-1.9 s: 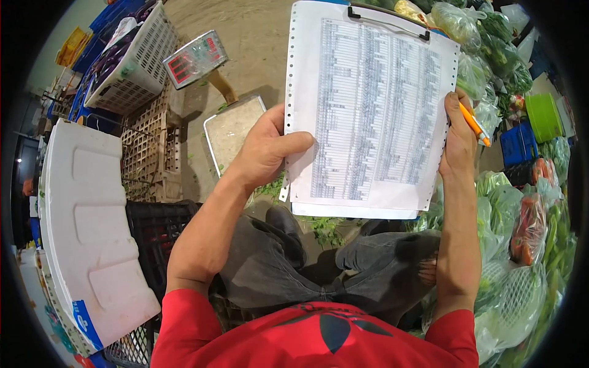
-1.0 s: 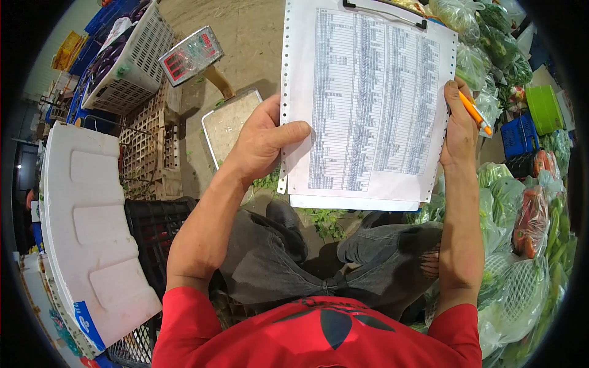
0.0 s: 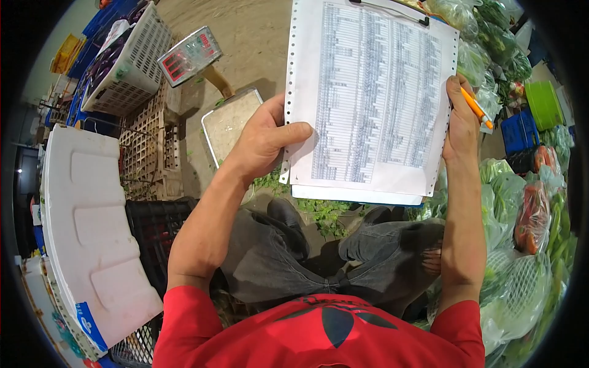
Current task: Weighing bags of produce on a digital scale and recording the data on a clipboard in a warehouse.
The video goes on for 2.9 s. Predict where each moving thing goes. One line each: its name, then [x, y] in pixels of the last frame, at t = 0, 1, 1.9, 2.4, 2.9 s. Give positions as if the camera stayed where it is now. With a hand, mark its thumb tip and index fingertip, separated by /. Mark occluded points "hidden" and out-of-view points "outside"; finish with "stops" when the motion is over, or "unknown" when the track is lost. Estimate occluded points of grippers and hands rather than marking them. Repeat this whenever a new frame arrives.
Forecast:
clipboard with printed sheets: [370, 94] [377, 94] [344, 79] [338, 76] [346, 153]
orange pen: [474, 105] [476, 106] [494, 83] [374, 71] [367, 161]
left hand: [310, 127]/[317, 99] [315, 142]/[322, 107] [295, 118]/[299, 89] [287, 101]/[295, 89] [319, 174]/[325, 161]
right hand: [453, 79]/[443, 72] [457, 80]/[448, 76] [462, 76]/[451, 73] [432, 86]/[430, 84] [396, 128]/[395, 124]

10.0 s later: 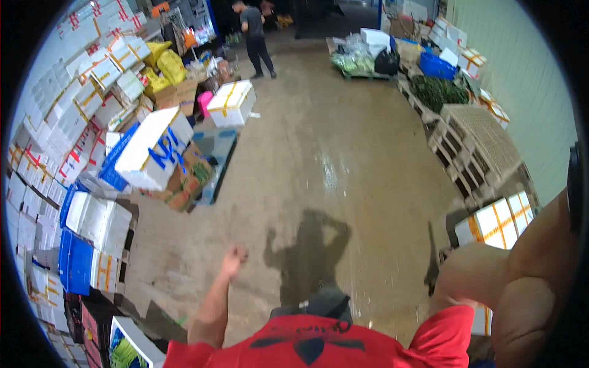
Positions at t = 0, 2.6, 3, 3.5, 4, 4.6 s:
left hand: [240, 255]/[241, 252] [283, 66]/[284, 66] [312, 45]/[312, 46] [338, 63]/[338, 63] [342, 65]/[341, 66] [339, 57]/[339, 57]

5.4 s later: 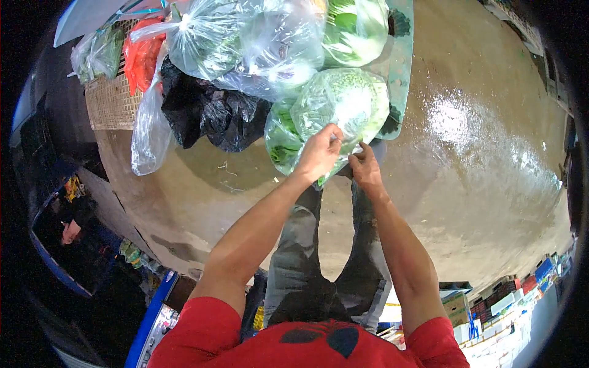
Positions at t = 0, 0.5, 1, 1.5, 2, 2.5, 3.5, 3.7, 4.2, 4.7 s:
clear plastic bag of cauliflower: [335, 106] [338, 100] [346, 101] [349, 102] [335, 100] stops
left hand: [336, 141]/[339, 139] [345, 136]/[347, 123] [345, 123]/[342, 107] [352, 115]/[350, 102] [343, 110]/[342, 104] [349, 112]/[349, 104] [357, 113]/[352, 107] [357, 112]/[351, 104] [349, 113]/[349, 107] [354, 114]/[350, 109]
right hand: [351, 156]/[361, 144] [356, 116]/[350, 92] [367, 111]/[362, 108] [375, 115]/[369, 110] [354, 104]/[351, 100] [361, 105]/[365, 103] [365, 105]/[369, 105] [361, 104]/[365, 103] stops

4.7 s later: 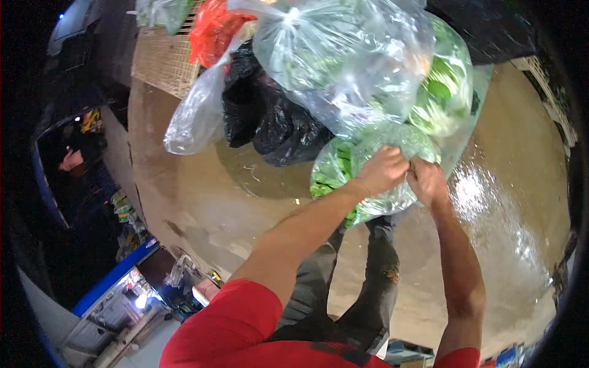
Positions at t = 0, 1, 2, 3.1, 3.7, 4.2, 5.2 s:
clear plastic bag of cauliflower: [394, 160] [391, 159] [391, 156] [393, 158] [396, 162] [401, 169] [391, 170]
left hand: [403, 177]/[402, 171] [403, 171]/[401, 167] [395, 172]/[397, 166] [389, 178]/[394, 174] [393, 175]/[395, 164] [366, 172]/[371, 176] [379, 213]/[370, 212]
right hand: [411, 172]/[414, 167] [414, 168]/[413, 165] [404, 170]/[404, 160] [410, 174]/[414, 164] [421, 176]/[432, 163] [457, 183]/[464, 182] [424, 157]/[427, 141]

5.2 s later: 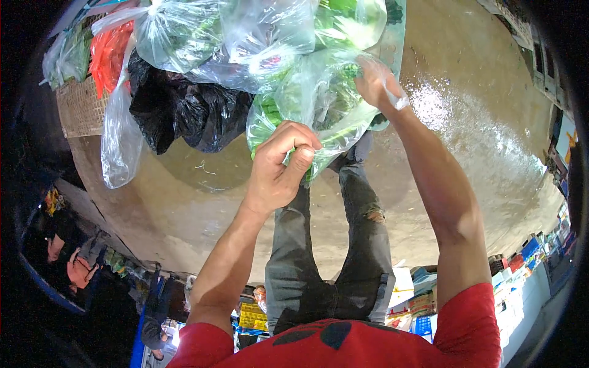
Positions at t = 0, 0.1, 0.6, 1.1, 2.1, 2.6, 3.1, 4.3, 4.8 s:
clear plastic bag of cauliflower: [329, 101] [326, 101] [342, 90] [342, 90] [342, 90] hidden hidden hidden hidden
small plastic-wrapped cauliflower: [350, 83] [348, 83] [311, 204] [324, 294] [436, 317] [388, 296] [447, 274] [498, 271] [508, 266]
left hand: [320, 147]/[313, 151] [321, 148]/[316, 150] [277, 187]/[322, 174] [294, 274]/[336, 261] [359, 252]/[349, 246] [536, 258]/[538, 251] unknown
right hand: [362, 76]/[360, 59] [365, 88]/[364, 67] [327, 270]/[310, 246] [335, 334]/[338, 339] [433, 323]/[436, 320] [395, 298]/[392, 296] [447, 280]/[443, 278] [497, 274]/[495, 274] [508, 268]/[507, 268]

